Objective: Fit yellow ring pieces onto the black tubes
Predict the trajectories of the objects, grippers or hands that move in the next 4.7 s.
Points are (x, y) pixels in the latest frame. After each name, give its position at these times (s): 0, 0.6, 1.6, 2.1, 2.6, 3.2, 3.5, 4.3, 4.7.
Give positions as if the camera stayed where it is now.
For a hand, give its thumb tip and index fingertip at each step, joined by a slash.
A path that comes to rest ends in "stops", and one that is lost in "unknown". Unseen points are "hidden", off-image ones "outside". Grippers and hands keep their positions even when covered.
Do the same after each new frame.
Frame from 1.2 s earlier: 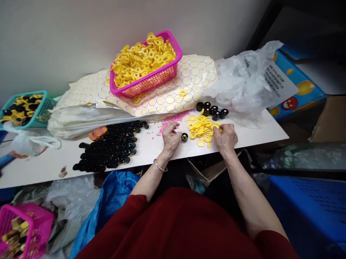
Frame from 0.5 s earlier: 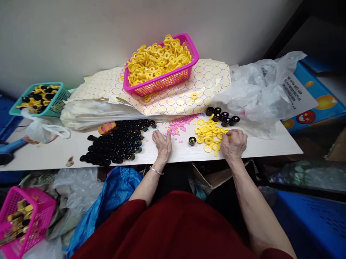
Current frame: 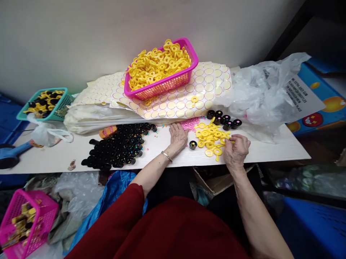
black tube: (193, 145) (193, 145) (194, 145) (200, 154) (203, 155) stops
yellow ring piece: (232, 140) (204, 152) (206, 155) (203, 154) (205, 154) (203, 157) (203, 155) (204, 157) (204, 154)
left hand: (187, 129)/(178, 123) (187, 137)/(183, 126) (198, 148)/(195, 142) (203, 157)/(203, 151) (204, 150)/(206, 152) (204, 150)/(205, 153) (203, 150)/(203, 152) (203, 152)/(204, 154) (208, 165)/(207, 156)
right hand: (227, 139)/(229, 142) (205, 154)/(204, 153) (203, 155)/(203, 152) (202, 155)/(200, 150) (203, 155)/(201, 151) (205, 151)/(204, 152) (204, 148)/(204, 152) (205, 151)/(203, 153) (204, 156)/(202, 154)

